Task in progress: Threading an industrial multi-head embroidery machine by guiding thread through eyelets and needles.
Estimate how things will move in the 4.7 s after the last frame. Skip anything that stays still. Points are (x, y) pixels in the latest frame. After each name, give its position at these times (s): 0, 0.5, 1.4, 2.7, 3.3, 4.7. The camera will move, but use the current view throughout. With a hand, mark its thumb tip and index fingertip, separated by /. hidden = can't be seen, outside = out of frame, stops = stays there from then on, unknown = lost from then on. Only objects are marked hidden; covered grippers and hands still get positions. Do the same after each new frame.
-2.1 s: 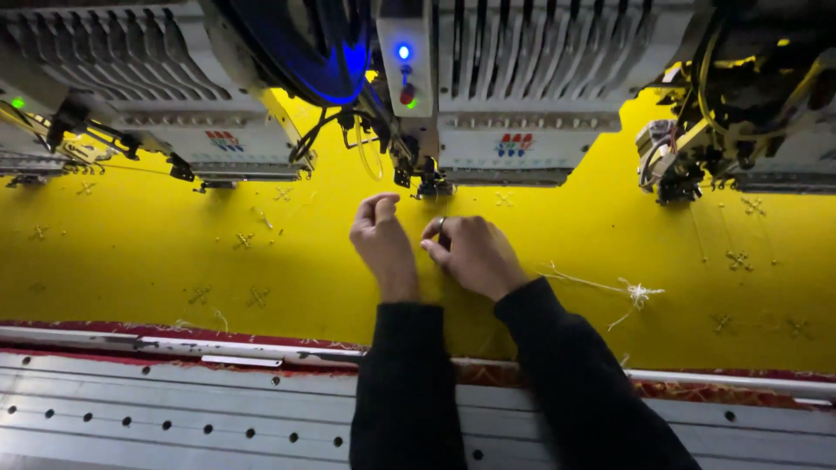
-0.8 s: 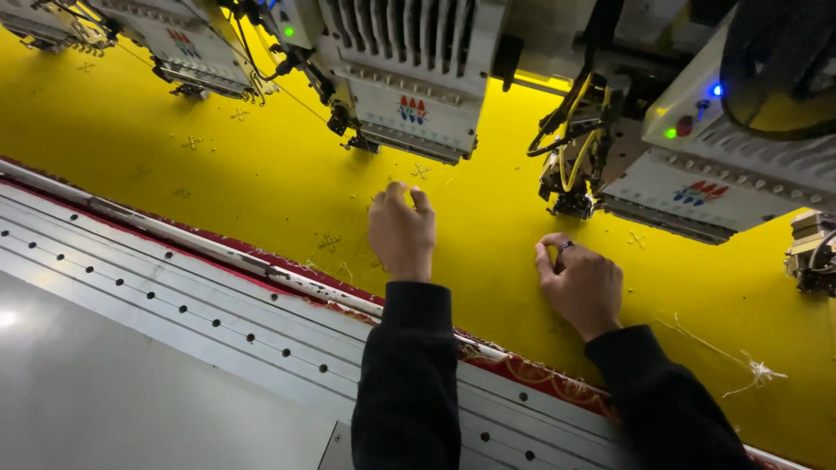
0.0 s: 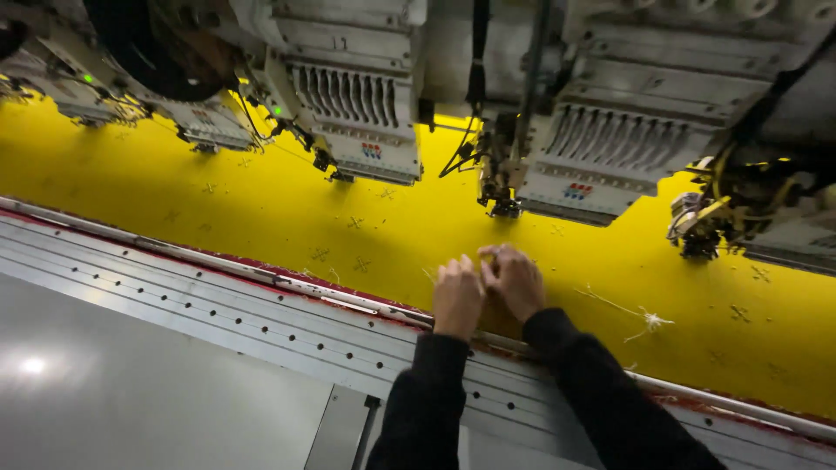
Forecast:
left hand: (478, 283)/(473, 267) outside outside unknown
right hand: (482, 265)/(483, 261) outside/(500, 457) outside unknown

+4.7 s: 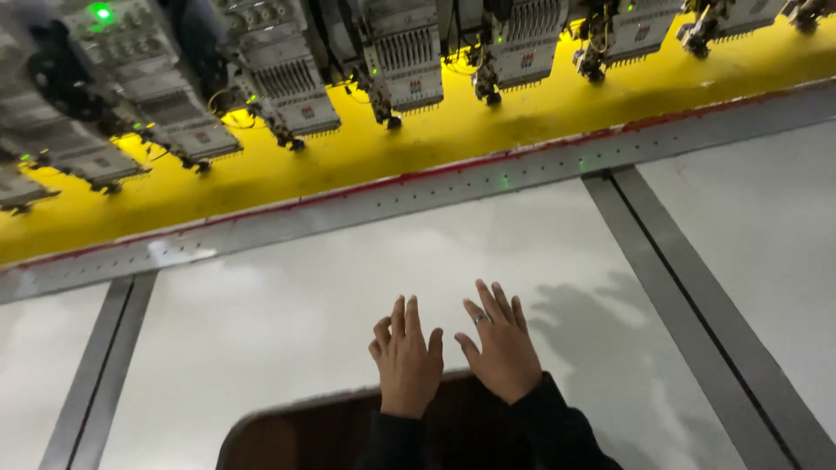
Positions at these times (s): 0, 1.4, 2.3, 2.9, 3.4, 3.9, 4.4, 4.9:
thin white embroidery thread: hidden hidden hidden (403, 136) (403, 136) (406, 126) (412, 129) (419, 127)
left hand: (438, 333)/(413, 301) (408, 146)/(404, 146) (394, 127)/(383, 126) (374, 122)/(359, 120) (385, 126)/(388, 120) (399, 127)/(404, 123) (409, 122)/(415, 126) (411, 134)/(419, 129)
right hand: (458, 337)/(466, 304) (412, 149)/(416, 147) (412, 133)/(412, 135) (412, 131)/(411, 133) (413, 129)/(412, 127) (412, 119)/(412, 119) (412, 133)/(411, 136) (418, 112)/(407, 112)

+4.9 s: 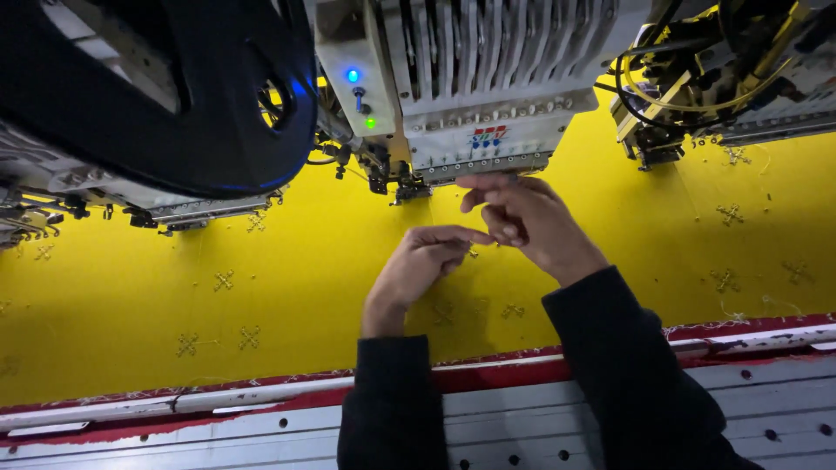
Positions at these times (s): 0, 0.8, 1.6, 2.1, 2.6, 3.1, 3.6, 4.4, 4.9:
thin white embroidery thread: (486, 232) (454, 200) (442, 207) (411, 193) (406, 203) (437, 217) (441, 225) (429, 230) (449, 205)
left hand: (464, 252)/(486, 242) (436, 225)/(457, 227) (421, 187)/(443, 191) (406, 193)/(409, 228) (397, 204)/(393, 231) (305, 231)/(315, 239) (440, 198)/(437, 197) (422, 220)/(425, 228) (440, 203)/(457, 222)
right hand: (490, 199)/(458, 186) (468, 203)/(457, 189) (448, 217)/(436, 213) (433, 203)/(418, 185) (414, 205)/(411, 195) (469, 181)/(454, 173) (443, 208)/(434, 208) (440, 223)/(428, 210) (453, 176)/(448, 168)

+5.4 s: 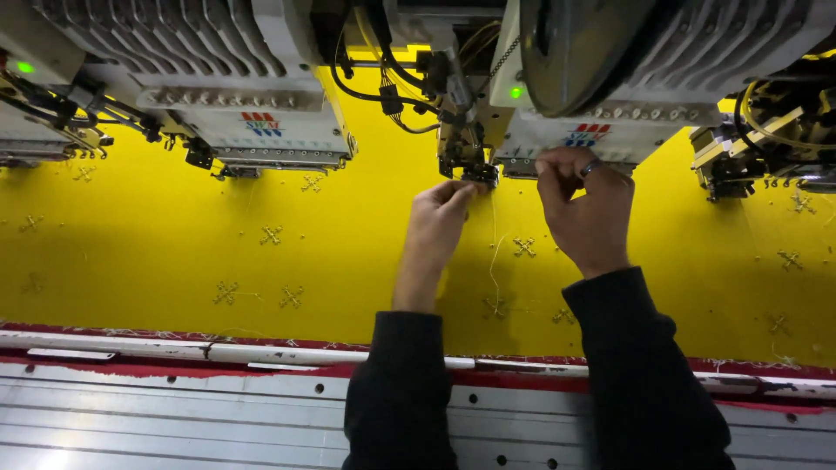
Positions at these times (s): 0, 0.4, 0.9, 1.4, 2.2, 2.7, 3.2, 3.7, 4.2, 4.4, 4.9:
left hand: (475, 189)/(484, 190) (474, 169)/(501, 170) (486, 177)/(497, 178) (497, 167)/(501, 182) (498, 168)/(502, 183) (498, 166)/(501, 182) (498, 169)/(500, 183) (499, 168)/(499, 184) (501, 168)/(495, 188) (501, 167)/(490, 193) (500, 168)/(494, 186)
right hand: (545, 165)/(541, 160) (531, 177)/(530, 176) (536, 168)/(536, 165) (531, 168)/(531, 165) (533, 163)/(531, 168) (533, 161)/(531, 163) (533, 160)/(532, 161) (530, 156)/(529, 162) (534, 156)/(533, 159) (534, 158)/(532, 161) (542, 154)/(538, 158)

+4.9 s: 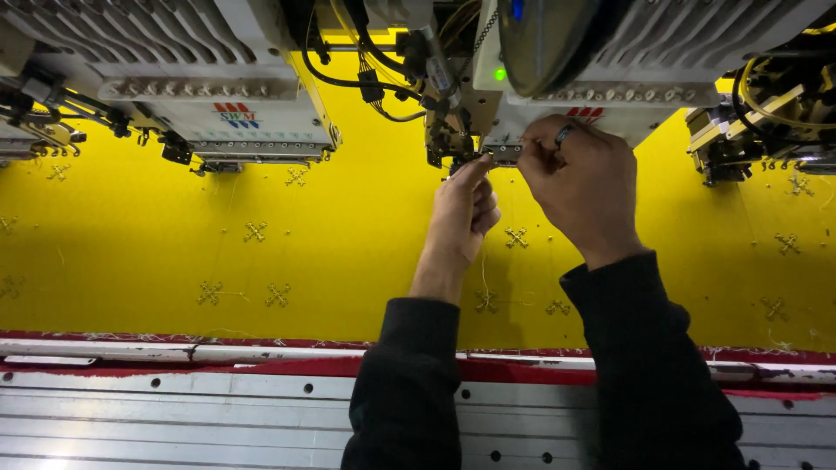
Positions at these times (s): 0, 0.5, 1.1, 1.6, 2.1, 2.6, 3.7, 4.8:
thin white embroidery thread: (483, 258) (484, 260) (484, 262) (484, 262) (484, 263) (485, 263) (490, 196) (496, 174)
left hand: (491, 157)/(485, 176) (493, 157)/(492, 175) (491, 158)/(492, 174) (491, 157)/(495, 173) (490, 156)/(491, 176) (491, 157)/(489, 175) (480, 195)/(476, 203) (483, 171)/(489, 173)
right hand: (534, 142)/(530, 146) (532, 151)/(529, 153) (533, 147)/(530, 151) (533, 152)/(532, 152) (532, 151)/(529, 153) (519, 147)/(518, 154) (499, 204)/(501, 214) (500, 178)/(499, 175)

